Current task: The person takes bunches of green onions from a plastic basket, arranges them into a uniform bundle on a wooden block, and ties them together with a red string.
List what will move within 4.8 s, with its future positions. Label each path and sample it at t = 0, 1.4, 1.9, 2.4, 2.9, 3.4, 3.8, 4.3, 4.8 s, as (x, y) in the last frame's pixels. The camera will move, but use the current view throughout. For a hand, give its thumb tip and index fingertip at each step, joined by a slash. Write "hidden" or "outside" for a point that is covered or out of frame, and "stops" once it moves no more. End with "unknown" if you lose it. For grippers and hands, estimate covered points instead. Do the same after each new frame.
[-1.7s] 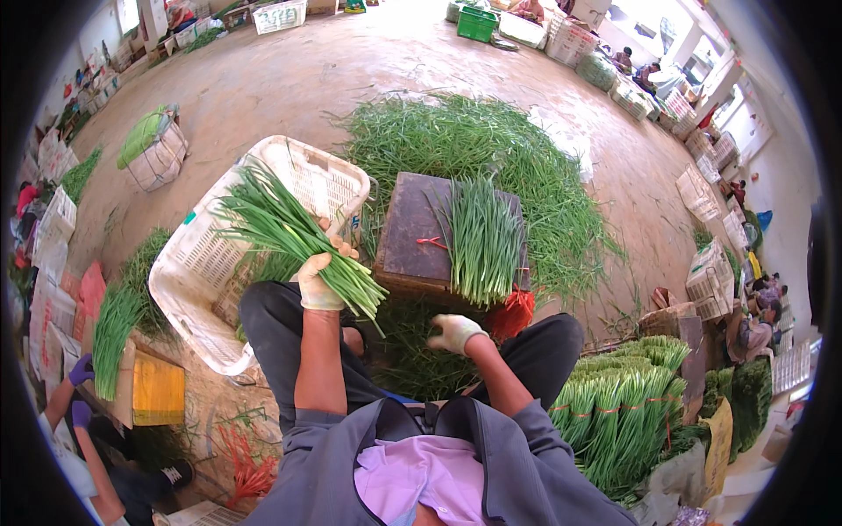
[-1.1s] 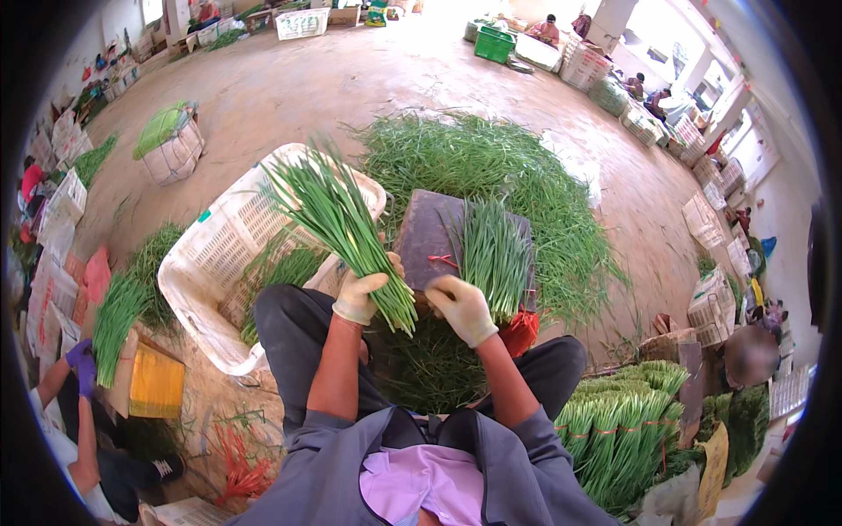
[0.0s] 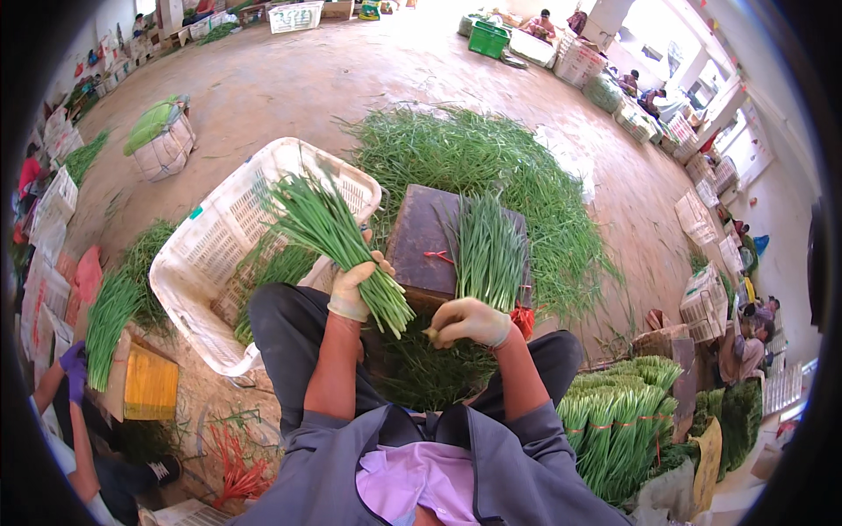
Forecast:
bunch of green onions: (342, 247) (486, 221) (469, 231) (504, 229) (532, 236) (442, 237) (367, 226) (333, 232) (326, 228)
left hand: (370, 268)/(367, 234) (414, 309)/(410, 295) (424, 281)/(416, 243) (407, 289)/(404, 279) (397, 303)/(394, 276) (442, 276)/(439, 239) (392, 249)/(392, 224) (352, 233)/(352, 219) (350, 227)/(352, 221)
right hand: (444, 324)/(439, 319) (474, 206)/(470, 206) (453, 223)/(450, 221) (496, 200)/(496, 202) (543, 202)/(540, 207) (437, 215)/(437, 211) (415, 288)/(418, 274) (417, 292)/(417, 283) (402, 290)/(405, 282)

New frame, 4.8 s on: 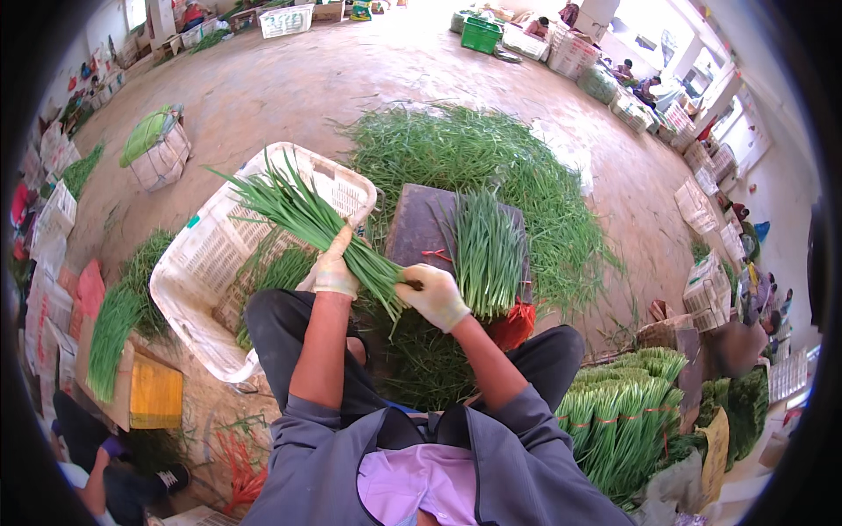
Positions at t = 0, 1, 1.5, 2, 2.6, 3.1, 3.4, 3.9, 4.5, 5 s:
bunch of green onions: (322, 231) (317, 241) (311, 241) (321, 251) (320, 255) (329, 253) (372, 244) (487, 255) hidden hidden
large bundle of green onions: (488, 252) (488, 252) (488, 252) (488, 252) (488, 252) (488, 252) (488, 252) (495, 252) (486, 253) (465, 245)
left hand: (347, 229)/(349, 223) (315, 221)/(321, 219) (304, 223)/(307, 214) (306, 239)/(311, 216) (305, 242)/(308, 218) (325, 246)/(341, 215) (385, 254)/(399, 235) (465, 268)/(438, 266) (490, 273)/(444, 261) (466, 279)/(430, 254)
right hand: (401, 291)/(404, 282) (396, 300)/(398, 291) (433, 337)/(435, 328) (400, 305)/(397, 286) (441, 369)/(437, 360) (385, 298)/(394, 262) (396, 317)/(412, 288) (474, 289)/(497, 280) (503, 285)/(509, 291) (464, 284)/(473, 279)

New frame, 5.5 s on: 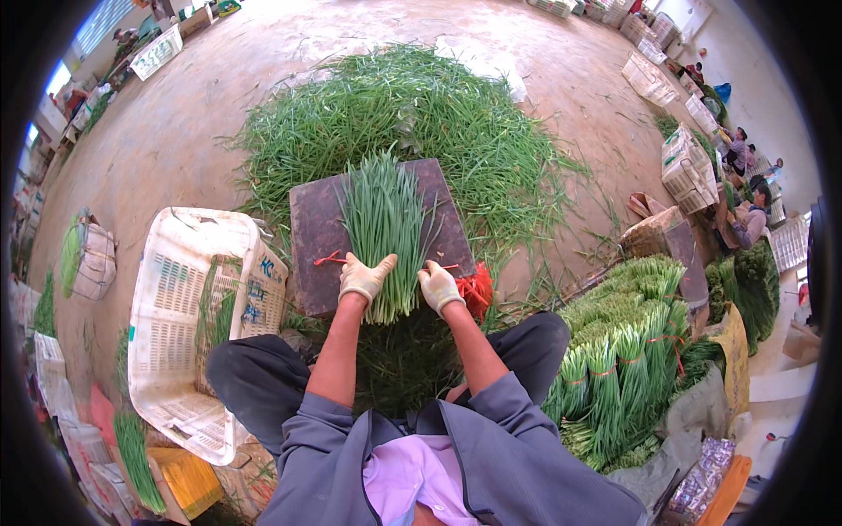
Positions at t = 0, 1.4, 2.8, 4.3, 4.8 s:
bunch of green onions: hidden hidden (254, 351) (230, 346) (236, 347)
left hand: (396, 258)/(344, 253) (171, 335)/(166, 325) (251, 387)/(239, 385) (202, 370)/(217, 365) (210, 364)/(225, 363)
right hand: (418, 270)/(425, 264) (405, 271)/(404, 252) (360, 310)/(347, 299) (213, 370)/(218, 364) (225, 370)/(223, 358)

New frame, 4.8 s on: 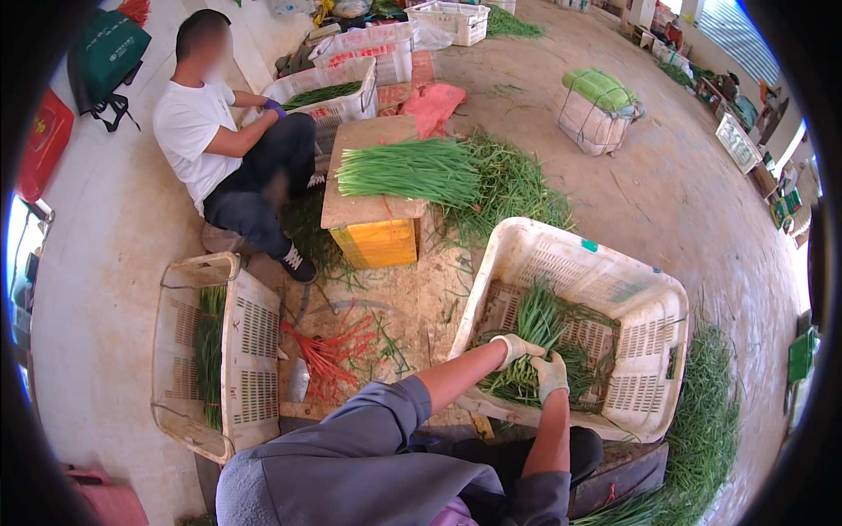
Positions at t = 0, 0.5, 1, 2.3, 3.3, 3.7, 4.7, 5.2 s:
bunch of green onions: (531, 334) (506, 315) (522, 274) (609, 447) (613, 383) (632, 459) (632, 523) outside
left hand: (547, 350)/(537, 354) (523, 332)/(518, 333) (528, 326)/(536, 310) (643, 499)/(658, 484) (669, 416)/(672, 414) (619, 522)/(635, 507) outside/(635, 497) (546, 468)/(550, 466)
right hand: (532, 357)/(540, 349) (544, 364)/(548, 366) (569, 351)/(552, 347) outside/(570, 508) (497, 515)/(513, 509) (637, 512)/(641, 500) outside unknown

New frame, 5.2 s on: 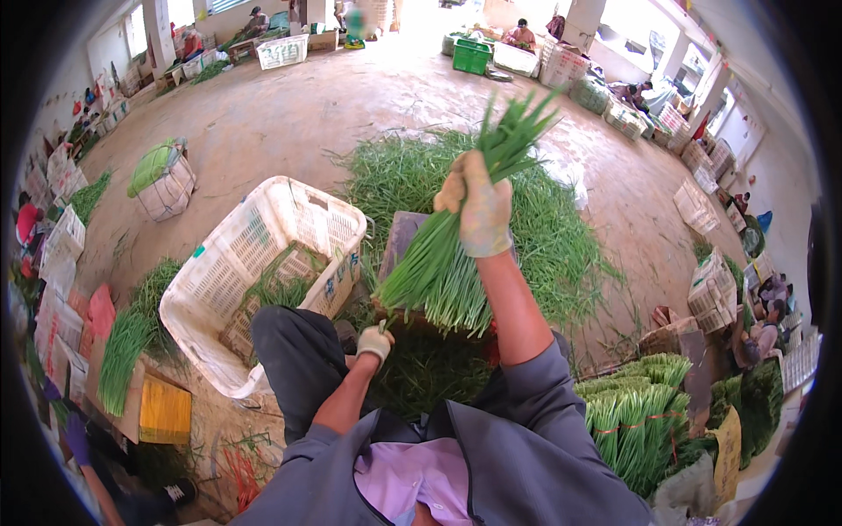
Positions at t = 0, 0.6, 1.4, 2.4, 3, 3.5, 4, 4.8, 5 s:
bunch of green onions: (460, 210) (370, 245) (289, 263) (289, 272) (293, 260) (293, 262) (298, 267) (307, 273) (305, 272)
left hand: (378, 336)/(379, 332) (393, 266)/(386, 247) (275, 236)/(280, 243) (270, 248)/(278, 251) (295, 245)/(295, 238) (300, 249)/(300, 235) (295, 247)/(294, 242) (293, 249)/(295, 246) (302, 251)/(299, 247)
right hand: (456, 150)/(441, 167) (351, 228)/(360, 195) (392, 365)/(393, 346) (379, 323)/(381, 317) (358, 290)/(355, 285) (356, 294)/(356, 277) (365, 298)/(358, 290) (350, 323)/(350, 324) (380, 339)/(380, 340)

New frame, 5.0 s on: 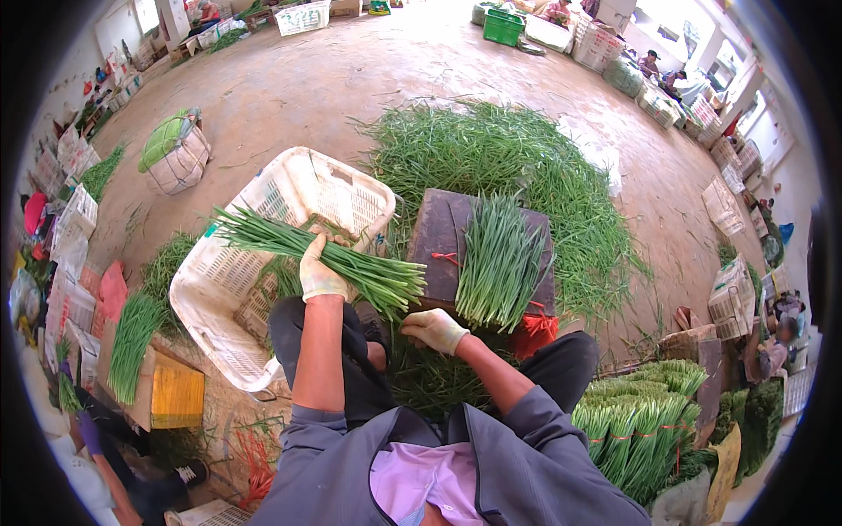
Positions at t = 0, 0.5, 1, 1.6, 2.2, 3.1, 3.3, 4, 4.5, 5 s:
bunch of green onions: (325, 258) (296, 247) (322, 250) (319, 256) (311, 262) (317, 272) (313, 273) (314, 276) (315, 277) (346, 271)
left hand: (322, 235)/(318, 230) (305, 232)/(302, 225) (317, 233)/(317, 224) (308, 236)/(307, 226) (289, 246)/(293, 238) (295, 240)/(307, 232) (288, 241)/(302, 230) (287, 251)/(303, 231) (295, 252)/(314, 228) (328, 243)/(337, 215)
right hand: (405, 332)/(404, 331) (439, 388)/(436, 383) (407, 282)/(405, 275) (387, 310)/(383, 295) (447, 254)/(435, 250) (403, 325)/(397, 315) (431, 365)/(425, 355) (450, 353)/(448, 349) (446, 369)/(441, 359) (398, 302)/(383, 288)

